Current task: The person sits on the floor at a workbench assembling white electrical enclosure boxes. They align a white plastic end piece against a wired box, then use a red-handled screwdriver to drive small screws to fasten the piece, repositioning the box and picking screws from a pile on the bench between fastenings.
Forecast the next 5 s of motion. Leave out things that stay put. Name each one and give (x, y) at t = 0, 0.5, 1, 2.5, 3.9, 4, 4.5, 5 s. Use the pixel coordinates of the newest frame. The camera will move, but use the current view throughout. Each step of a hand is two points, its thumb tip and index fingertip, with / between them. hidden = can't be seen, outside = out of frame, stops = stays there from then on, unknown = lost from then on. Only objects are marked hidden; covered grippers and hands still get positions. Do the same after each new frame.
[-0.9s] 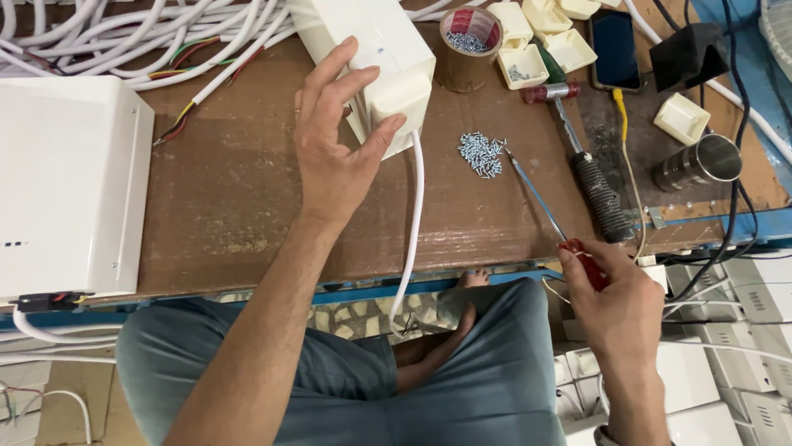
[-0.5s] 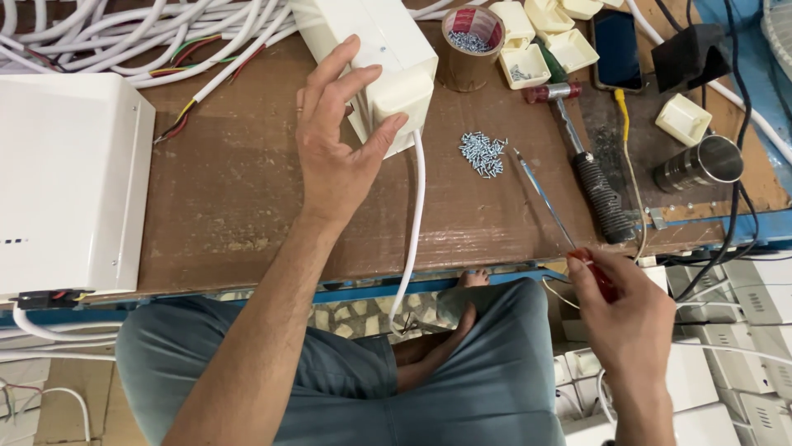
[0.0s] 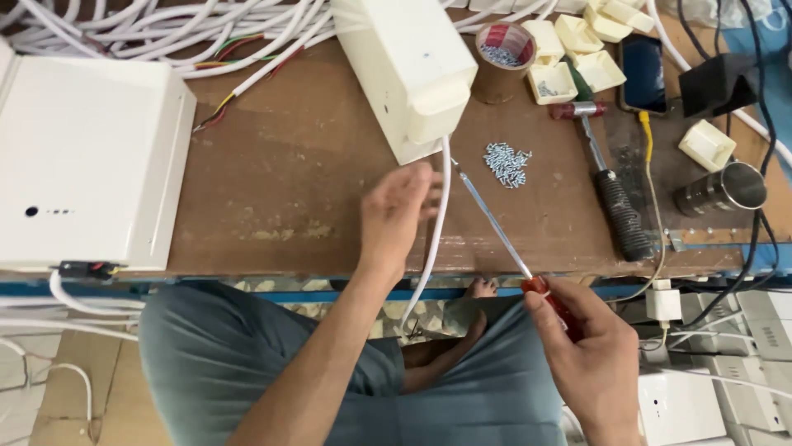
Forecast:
red-handled screwdriver: (526, 273) (506, 280) (491, 279) (487, 270) (506, 262) (504, 261) (497, 258) (486, 256)
small silver screw: (454, 162) hidden hidden hidden (446, 174) (445, 173) (437, 166) (431, 159)
left hand: (421, 171)/(424, 165) (427, 171)/(446, 174) (425, 168)/(445, 172) (430, 176)/(442, 163) (424, 176)/(447, 171) (425, 175)/(448, 171) (425, 175)/(449, 178) (435, 184)/(453, 181)
right hand: (535, 299)/(545, 281) (516, 309)/(526, 291) (501, 303)/(520, 280) (499, 292)/(491, 284) (528, 282)/(527, 269) (524, 283)/(524, 268) (521, 271)/(508, 272) (511, 287)/(497, 268)

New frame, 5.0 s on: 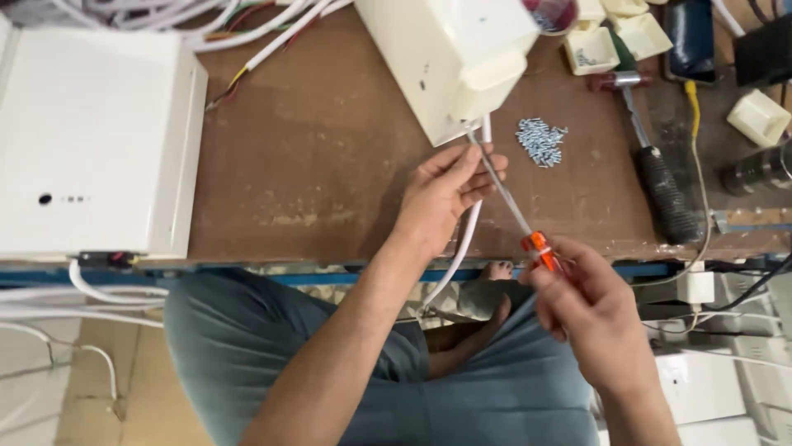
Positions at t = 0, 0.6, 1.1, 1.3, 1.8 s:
left hand: (469, 153)/(488, 149) (474, 156)/(483, 151) (472, 154)/(482, 152) (508, 207)/(528, 210) (510, 206)/(524, 218)
right hand: (556, 264)/(537, 243) (573, 280)/(531, 286) (555, 282)/(533, 301) (566, 267)/(543, 297) (567, 272)/(544, 305)

